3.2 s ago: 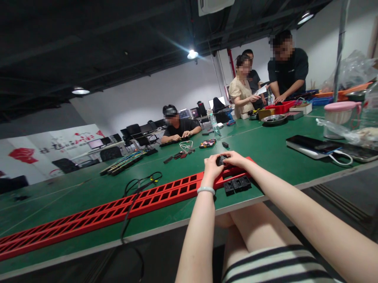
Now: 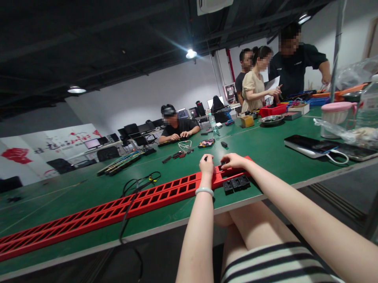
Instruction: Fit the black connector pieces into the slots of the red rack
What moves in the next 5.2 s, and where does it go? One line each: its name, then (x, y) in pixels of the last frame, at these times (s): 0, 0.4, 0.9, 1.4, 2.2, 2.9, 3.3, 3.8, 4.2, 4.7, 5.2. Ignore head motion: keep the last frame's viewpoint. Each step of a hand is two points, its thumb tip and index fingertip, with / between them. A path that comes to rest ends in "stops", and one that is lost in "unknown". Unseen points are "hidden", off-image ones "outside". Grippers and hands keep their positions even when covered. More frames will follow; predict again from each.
handful of black connector pieces: hidden (207, 159) (209, 159) (209, 159) (209, 160) (210, 159) (213, 159) (215, 160) stops
right hand: (222, 169)/(221, 163) (223, 169)/(221, 164) (223, 169)/(221, 165) (223, 170)/(221, 166) (224, 168)/(222, 167) (223, 167)/(221, 165) (222, 165)/(215, 154) (223, 161)/(216, 158) (223, 158)/(218, 153) (223, 158)/(217, 154) (221, 157)/(221, 153)

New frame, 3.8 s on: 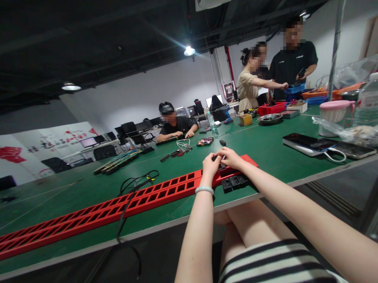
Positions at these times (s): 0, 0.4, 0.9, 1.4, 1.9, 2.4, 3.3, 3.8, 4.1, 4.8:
black connector piece: hidden hidden (219, 152) (221, 151) (224, 151) (226, 156) (226, 159) stops
right hand: (221, 160)/(215, 156) (221, 156)/(217, 152) (222, 156)/(216, 152) (220, 155)/(220, 151) (221, 158)/(221, 150) (225, 163)/(223, 153) (227, 165)/(222, 158) stops

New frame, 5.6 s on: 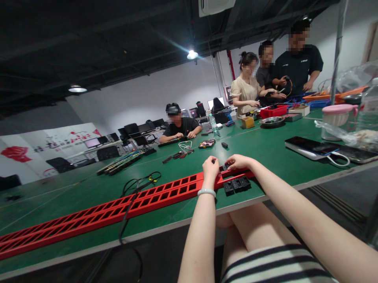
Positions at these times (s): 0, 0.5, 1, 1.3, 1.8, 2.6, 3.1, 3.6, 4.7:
handful of black connector pieces: (213, 161) (213, 161) (214, 162) (213, 161) (214, 161) (218, 159) (220, 160) stops
left hand: (217, 160)/(218, 161) (217, 161)/(218, 161) (217, 161)/(218, 161) (217, 161)/(218, 161) (218, 161)/(219, 160) (220, 163)/(217, 152) (220, 166)/(222, 151) (221, 165)/(221, 151) (222, 165)/(225, 154)
right hand: (229, 169)/(225, 165) (230, 170)/(225, 165) (229, 170)/(225, 166) (228, 169)/(225, 166) (225, 166)/(225, 162) (221, 163)/(219, 159) (221, 165)/(219, 158) (221, 165)/(220, 158) (223, 163)/(221, 155)

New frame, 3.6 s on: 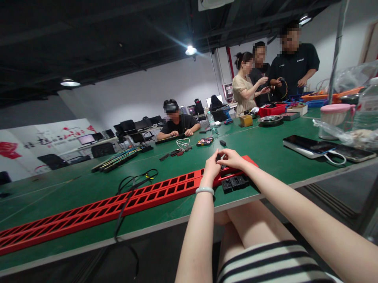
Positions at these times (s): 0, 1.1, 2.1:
left hand: (219, 163)/(219, 149) (220, 163)/(223, 152) (219, 159)/(221, 157)
right hand: (219, 163)/(218, 156) (221, 161)/(219, 153) (226, 155)/(225, 152)

